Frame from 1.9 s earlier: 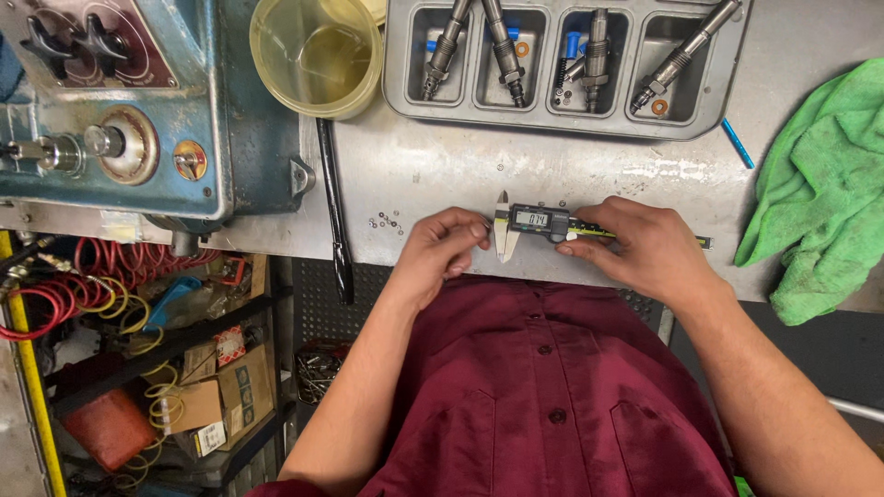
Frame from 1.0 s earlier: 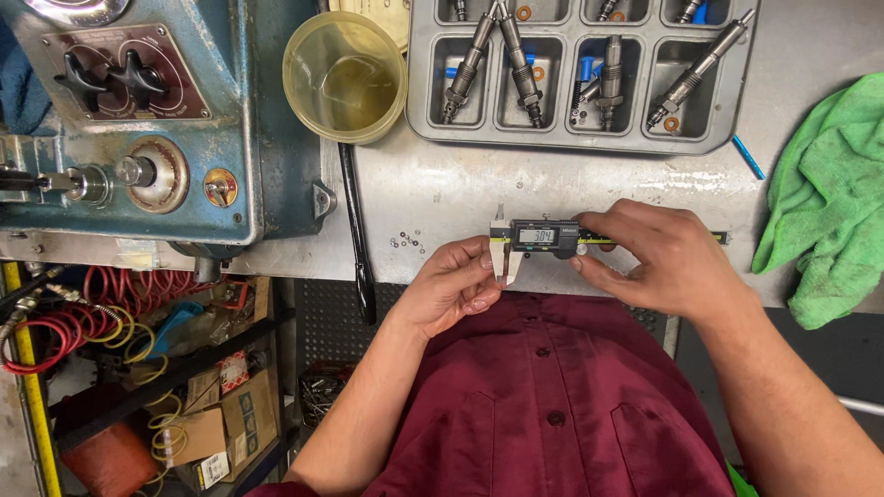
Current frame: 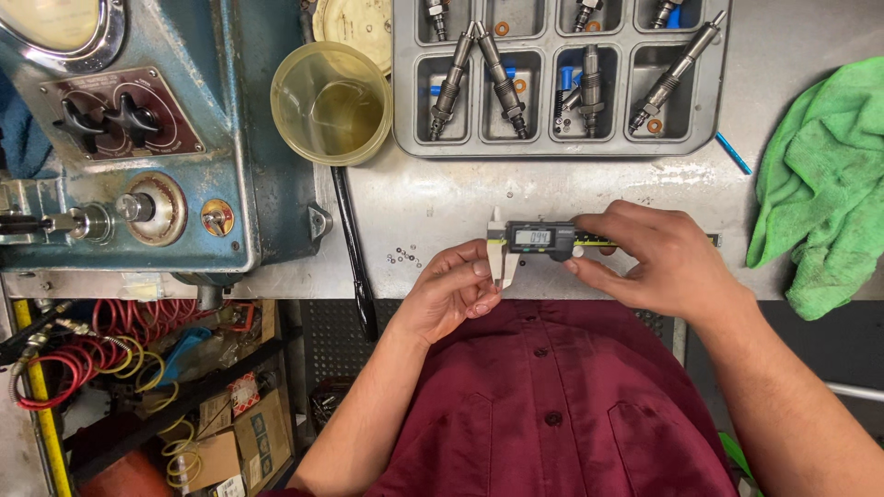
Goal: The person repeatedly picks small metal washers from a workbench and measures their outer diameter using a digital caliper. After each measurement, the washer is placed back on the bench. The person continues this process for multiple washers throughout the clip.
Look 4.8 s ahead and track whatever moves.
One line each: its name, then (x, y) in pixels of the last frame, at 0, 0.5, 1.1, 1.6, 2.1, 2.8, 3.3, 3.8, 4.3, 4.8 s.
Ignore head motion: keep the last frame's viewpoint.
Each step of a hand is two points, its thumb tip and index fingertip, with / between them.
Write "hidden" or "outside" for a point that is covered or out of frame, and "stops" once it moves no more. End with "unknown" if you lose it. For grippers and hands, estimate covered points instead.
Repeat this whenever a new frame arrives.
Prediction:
digital caliper: (562, 239) (600, 228) (616, 230) (629, 236) (609, 243) (589, 259) (593, 241) (597, 238) (586, 235) (563, 238)
small metal washer: (497, 283) (499, 255) (495, 254) hidden hidden hidden hidden hidden hidden hidden
small metal washer: hidden (523, 264) (523, 264) (523, 264) (525, 265) (538, 310) (521, 266) (521, 266) (521, 266) hidden
left hand: (490, 268)/(497, 272) (492, 261)/(494, 259) (479, 250)/(485, 250) (504, 247)/(498, 249) (519, 259)/(522, 261) (529, 295)/(536, 296) (492, 267)/(485, 256) (490, 258)/(487, 263) (410, 270)/(406, 265) (390, 271)/(387, 263)
right hand: (570, 264)/(575, 229) (605, 255)/(614, 230) (627, 256)/(633, 227) (641, 260)/(644, 232) (619, 265)/(619, 236) (598, 282)/(606, 246) (602, 267)/(613, 231) (606, 264)/(616, 228) (597, 259)/(602, 223) (574, 260)/(573, 229)

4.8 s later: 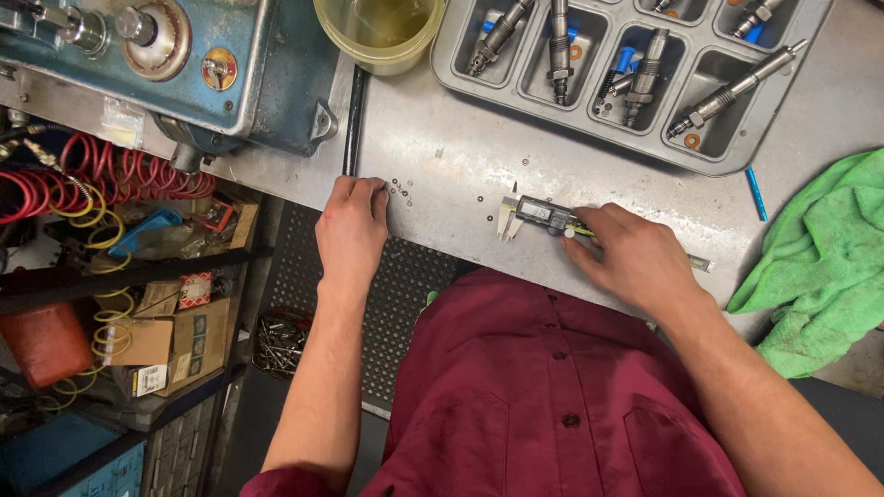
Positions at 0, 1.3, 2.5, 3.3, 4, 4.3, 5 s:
digital caliper: (562, 221) (547, 240) (545, 241) (553, 239) (534, 240) (545, 238) (567, 240)
small metal washer: hidden hidden hidden (490, 213) (467, 240) (472, 241) (501, 242)
left hand: (381, 197)/(380, 189) (381, 192)/(378, 186) (462, 249)/(458, 246) (471, 197)/(471, 198) (464, 225)/(481, 224) (477, 224)/(476, 231) (486, 214)/(508, 211)
right hand: (565, 246)/(575, 215) (542, 264)/(560, 241) (538, 266)/(562, 242) (541, 260)/(565, 245) (527, 265)/(547, 244) (534, 265)/(561, 244) (553, 267)/(591, 250)

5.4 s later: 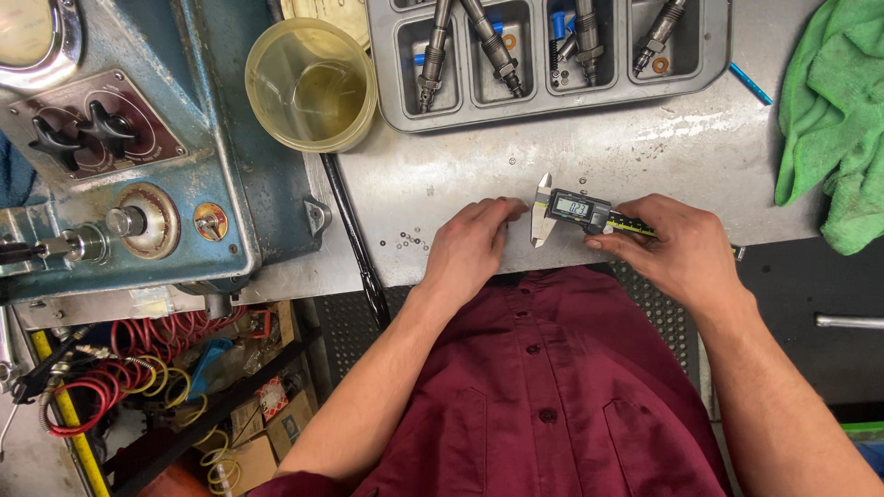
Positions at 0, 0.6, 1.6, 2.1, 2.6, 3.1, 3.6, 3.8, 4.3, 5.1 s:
digital caliper: (597, 215) (603, 220) (579, 237) (595, 225) (612, 213) (682, 162) (717, 161) (726, 159) (727, 158) (705, 178)
small metal washer: hidden hidden hidden hidden hidden (578, 183) (578, 183) (578, 183) (590, 184) (612, 187)
left hand: (496, 231)/(521, 207) (507, 223)/(521, 203) (524, 244)/(520, 242) (541, 232)/(536, 235) (561, 225)/(552, 233) (556, 231)/(556, 220) (511, 175)/(502, 163) (502, 167)/(498, 170) (577, 177)/(570, 187) (604, 184)/(610, 188)
right hand: (594, 243)/(618, 219) (600, 246)/(623, 226) (580, 260)/(609, 237) (601, 248)/(619, 220) (626, 234)/(637, 206) (687, 186)/(701, 158) (717, 189)/(735, 162) (723, 187)/(739, 164) (726, 187)/(745, 162) (711, 205)/(723, 176)

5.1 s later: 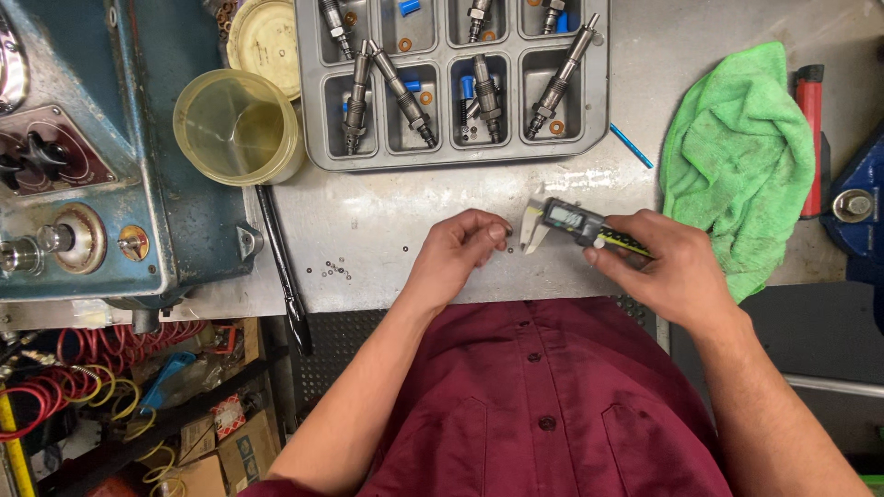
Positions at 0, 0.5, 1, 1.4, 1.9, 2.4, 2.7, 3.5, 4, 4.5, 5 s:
digital caliper: (590, 229) (574, 247) (573, 251) (573, 249) (571, 230) (570, 227) (569, 227) (562, 240) (557, 242) (547, 240) (553, 219)
small metal washer: (508, 232) (507, 284) (504, 290) (505, 291) (515, 261) hidden hidden hidden hidden hidden hidden
left hand: (500, 228)/(509, 233) (503, 261)/(501, 268) (503, 266)/(511, 269) (499, 263)/(493, 277) (510, 249)/(510, 252) (516, 244)/(506, 253) (515, 246)/(507, 253) (509, 258)/(507, 264) (505, 258)/(502, 263) (495, 259)/(492, 265) (487, 256)/(487, 259)
right hand: (593, 254)/(606, 228) (584, 273)/(594, 240) (588, 269)/(587, 238) (585, 272)/(593, 237) (584, 252)/(597, 221) (586, 249)/(596, 219) (581, 249)/(596, 221) (570, 263)/(591, 238) (565, 268)/(587, 240) (555, 265)/(578, 235) (563, 239)/(574, 208)

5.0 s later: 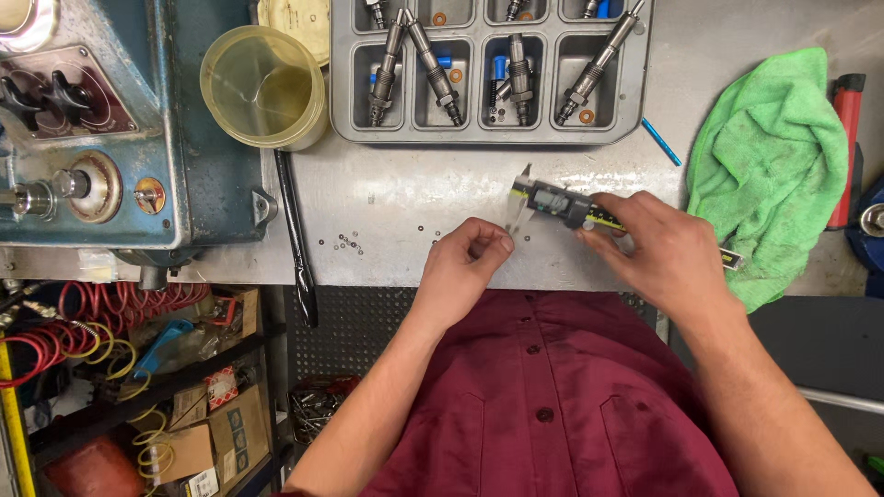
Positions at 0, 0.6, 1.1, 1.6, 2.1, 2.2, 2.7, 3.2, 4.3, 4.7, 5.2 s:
digital caliper: (577, 210) (597, 208) (590, 206) (590, 206) (587, 209) (589, 210) (588, 210) (541, 247) (551, 243) (584, 204) (601, 202)
small metal washer: (435, 244) (435, 244) (435, 244) (435, 244) hidden hidden hidden (479, 288) hidden hidden hidden
left hand: (508, 242)/(507, 245) (491, 226)/(487, 204) (413, 240)/(411, 231) (430, 252)/(426, 248) (433, 244)/(426, 251) (434, 245)/(426, 249) (422, 243)/(421, 244) (471, 262)/(475, 275) (503, 261)/(482, 277) (492, 264)/(496, 251) (448, 266)/(450, 250)
right hand: (586, 231)/(600, 200) (598, 233)/(617, 201) (591, 232)/(608, 201) (592, 233)/(608, 202) (589, 233)/(606, 202) (591, 235)/(607, 204) (590, 235)/(607, 204) (550, 272)/(558, 238) (558, 263)/(582, 239) (589, 226)/(607, 201) (601, 228)/(622, 203)

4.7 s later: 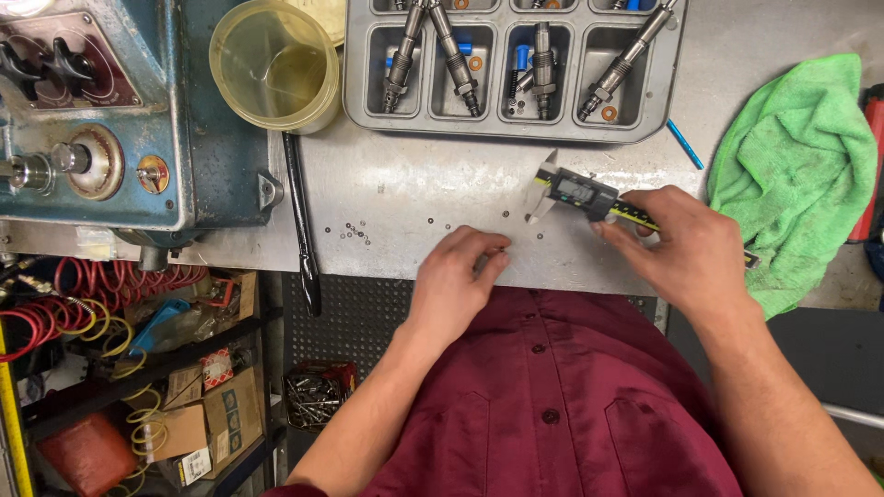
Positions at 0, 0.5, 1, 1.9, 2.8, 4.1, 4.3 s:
digital caliper: (601, 202) (619, 200) (612, 204) (559, 249) (567, 217) (555, 240) (552, 243)
small metal washer: (469, 248) (469, 248) (478, 260) (498, 289) hidden hidden hidden
small metal washer: (447, 226) (447, 226) (447, 226) (447, 226) (447, 226) (491, 272) (489, 281)
left hand: (502, 258)/(507, 245) (457, 258)/(459, 242) (462, 240)/(457, 254) (492, 267)/(500, 276) (456, 268)/(458, 255) (486, 245)/(492, 253) (491, 250)/(490, 262)
right hand: (605, 224)/(624, 200) (617, 227)/(640, 202) (609, 229)/(633, 204) (565, 276)/(588, 251) (576, 236)/(596, 213) (559, 261)/(575, 234) (554, 266)/(575, 238)

